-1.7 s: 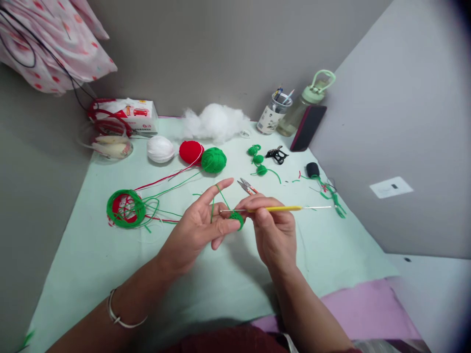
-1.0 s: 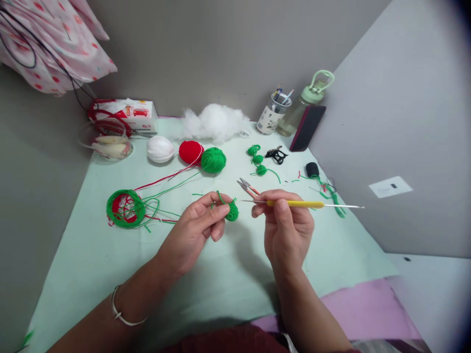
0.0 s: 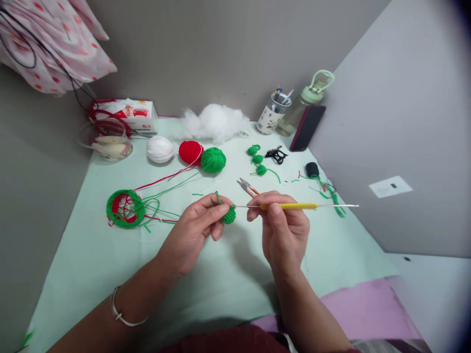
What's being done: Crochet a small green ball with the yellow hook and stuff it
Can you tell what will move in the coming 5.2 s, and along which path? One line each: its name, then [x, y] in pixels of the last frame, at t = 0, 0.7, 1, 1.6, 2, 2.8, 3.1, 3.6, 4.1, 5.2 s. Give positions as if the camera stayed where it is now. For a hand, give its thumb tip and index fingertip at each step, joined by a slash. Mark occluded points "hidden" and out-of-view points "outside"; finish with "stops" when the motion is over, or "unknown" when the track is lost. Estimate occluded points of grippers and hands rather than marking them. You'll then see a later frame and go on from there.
yellow crochet hook: [292, 206] [282, 208] [274, 209] [284, 208] [292, 203] [292, 206] [292, 205] [295, 219] [258, 277] [293, 216]
left hand: [233, 202]/[232, 207] [240, 207]/[236, 188] [242, 218]/[227, 175] [241, 211]/[237, 214] [236, 205]/[232, 209] [236, 205]/[231, 213] [236, 205]/[231, 215] [236, 205]/[231, 212] [231, 201]/[223, 215] [240, 210]/[234, 215]
right hand: [271, 203]/[257, 206] [259, 206]/[248, 204] [253, 208]/[243, 206] [260, 203]/[250, 202] [273, 199]/[260, 201] [271, 205]/[258, 207] [270, 204]/[257, 206] [264, 213]/[251, 211] [236, 236]/[226, 229] [266, 209]/[253, 207]

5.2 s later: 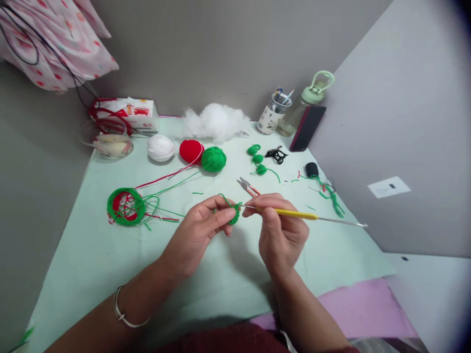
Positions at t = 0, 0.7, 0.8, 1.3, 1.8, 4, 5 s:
yellow crochet hook: [292, 214] [296, 224] [300, 223] [294, 220] [293, 222] [292, 206] [290, 213]
small green crochet piece: [233, 216] [226, 208] [226, 208] [226, 211] [227, 212] [274, 230] [250, 216]
left hand: [240, 208]/[235, 213] [230, 199]/[221, 208] [230, 199]/[221, 208] [231, 199]/[226, 208] [232, 201]/[228, 210] unknown
right hand: [266, 207]/[253, 205] [266, 211]/[255, 206] [270, 209]/[259, 204] [265, 211]/[252, 207] [262, 213]/[251, 209] [281, 215]/[277, 219] [255, 206]/[261, 204]

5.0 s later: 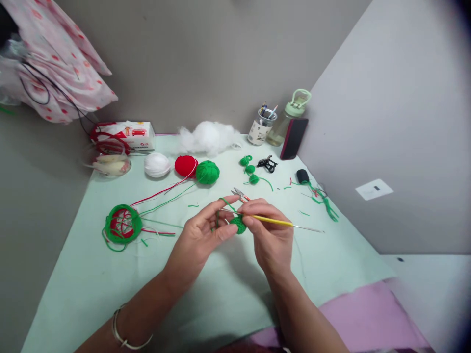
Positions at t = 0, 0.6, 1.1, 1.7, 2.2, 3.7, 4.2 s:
yellow crochet hook: [272, 221] [261, 215] [263, 207] [238, 264] [262, 220] [264, 230] [272, 218]
small green crochet piece: [238, 226] [227, 224] [223, 219] [220, 220] [220, 220] [212, 221] [218, 220]
left hand: [239, 222]/[238, 197] [228, 223]/[225, 192] [221, 215]/[223, 196] [224, 216]/[218, 194] [225, 216]/[222, 196] [220, 220]/[223, 202] [220, 215]/[224, 198]
right hand: [242, 216]/[245, 213] [238, 213]/[234, 211] [249, 204]/[236, 209] [226, 232]/[212, 227] [233, 216]/[224, 215] [236, 224]/[222, 225] [246, 215]/[233, 215]

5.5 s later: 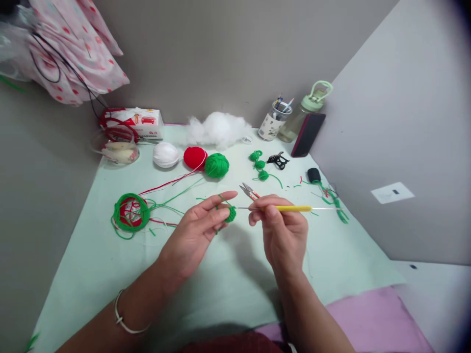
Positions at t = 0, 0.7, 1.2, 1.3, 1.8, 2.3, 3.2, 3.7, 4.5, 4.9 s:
yellow crochet hook: [288, 208] [294, 211] [292, 210] [292, 210] [279, 203] [277, 207] [293, 212] [277, 236] [289, 215] [291, 226]
small green crochet piece: [230, 214] [235, 218] [235, 218] [235, 219] [239, 224] [236, 219] [232, 217] [235, 220] [229, 217] [229, 217]
left hand: [233, 209]/[237, 195] [238, 213]/[237, 197] [238, 214]/[238, 197] [238, 214]/[238, 197] [243, 217]/[239, 191] [239, 214]/[226, 184] [238, 210]/[232, 191] [237, 212]/[239, 195] [234, 214]/[231, 192] [233, 214]/[228, 192]
right hand: [263, 206]/[251, 207] [271, 207]/[260, 210] [270, 207]/[257, 211] [269, 208]/[258, 212] [268, 203]/[256, 213] [261, 204]/[249, 208] [266, 209]/[252, 211] [249, 219]/[240, 213] [261, 213]/[247, 215] [262, 218]/[248, 217]

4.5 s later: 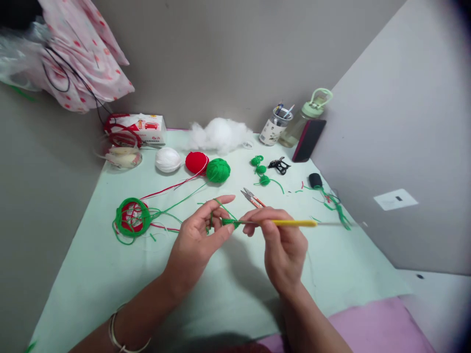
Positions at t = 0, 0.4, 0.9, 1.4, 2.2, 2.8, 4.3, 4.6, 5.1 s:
yellow crochet hook: [291, 223] [294, 234] [258, 270] [275, 249] [280, 215] [282, 219] [274, 251] [276, 224] [292, 221]
small green crochet piece: [231, 224] [230, 223] [239, 224] [232, 221] [238, 225] [241, 227] [237, 228] [237, 228] [233, 225]
left hand: [236, 220]/[233, 197] [235, 220]/[230, 197] [244, 226]/[237, 199] [243, 219]/[236, 196] [241, 221]/[242, 203] [243, 222]/[238, 196] [238, 216]/[240, 202] [240, 220]/[242, 201] [231, 218]/[235, 201]
right hand: [263, 220]/[249, 222] [264, 225]/[250, 224] [244, 235]/[233, 227] [246, 227]/[237, 223] [260, 213]/[249, 214] [259, 216]/[249, 217] [250, 230]/[240, 221] [255, 218]/[245, 217] [268, 216]/[252, 218]

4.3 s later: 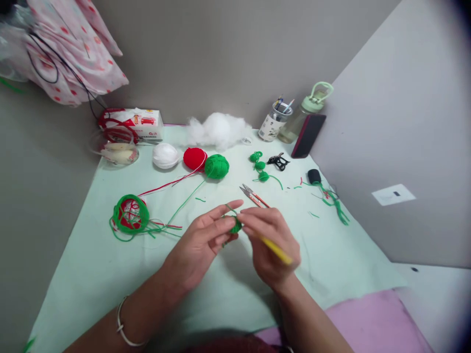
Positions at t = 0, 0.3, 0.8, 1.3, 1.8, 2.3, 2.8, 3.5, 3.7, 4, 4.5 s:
yellow crochet hook: [274, 247] [275, 220] [291, 217] [284, 262] [281, 221] [282, 215] [285, 211] [279, 222] [254, 257] [281, 212] [280, 204]
right hand: [249, 226]/[239, 218] [255, 214]/[244, 213] [268, 212]/[251, 214] [247, 234]/[235, 225] [256, 216]/[244, 216] [259, 213]/[248, 213] [265, 211]/[250, 213] [253, 215]/[242, 215] [241, 226]/[232, 217] [260, 211]/[248, 211] [267, 203]/[254, 210]

